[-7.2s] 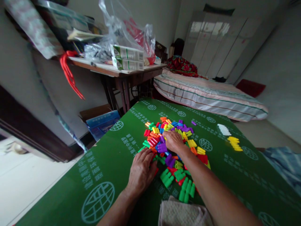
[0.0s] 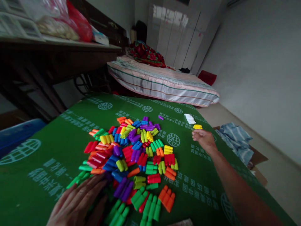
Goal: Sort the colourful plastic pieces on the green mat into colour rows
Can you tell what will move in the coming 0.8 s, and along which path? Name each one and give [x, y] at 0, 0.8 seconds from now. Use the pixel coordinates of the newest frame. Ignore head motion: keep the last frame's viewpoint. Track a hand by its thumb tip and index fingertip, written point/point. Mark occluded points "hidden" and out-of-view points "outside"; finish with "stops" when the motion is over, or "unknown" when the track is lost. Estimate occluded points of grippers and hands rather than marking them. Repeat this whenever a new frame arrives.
right hand: [191, 132]/[191, 133] [152, 142]/[144, 141]

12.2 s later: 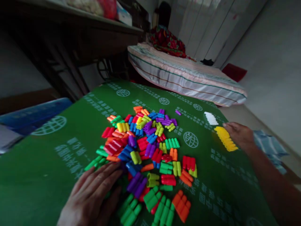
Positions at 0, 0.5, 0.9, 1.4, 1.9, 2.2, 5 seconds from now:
small yellow plastic piece: [140, 121] [140, 121] [138, 122] [136, 125] [157, 128] [196, 157] hidden
left hand: [118, 192]/[122, 172] [115, 194]/[122, 176] [122, 203]/[128, 182] [123, 206]/[129, 186] [116, 207]/[125, 187] [118, 203]/[125, 185] unknown

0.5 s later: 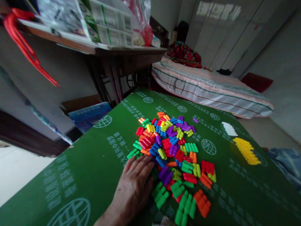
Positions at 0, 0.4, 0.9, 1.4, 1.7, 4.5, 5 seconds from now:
small yellow plastic piece: [163, 124] [162, 125] [162, 125] [180, 129] [216, 159] hidden hidden
left hand: [150, 175]/[155, 162] [154, 183]/[158, 168] [154, 186]/[159, 172] [151, 184]/[158, 171] [153, 182]/[158, 169] unknown

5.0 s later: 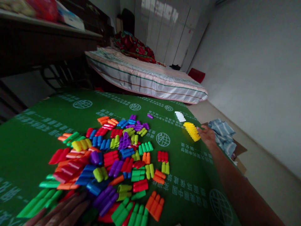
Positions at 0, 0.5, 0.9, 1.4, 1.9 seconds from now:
yellow three-tube plastic piece: [82, 144] [82, 144] [82, 144] [88, 150] [172, 166]

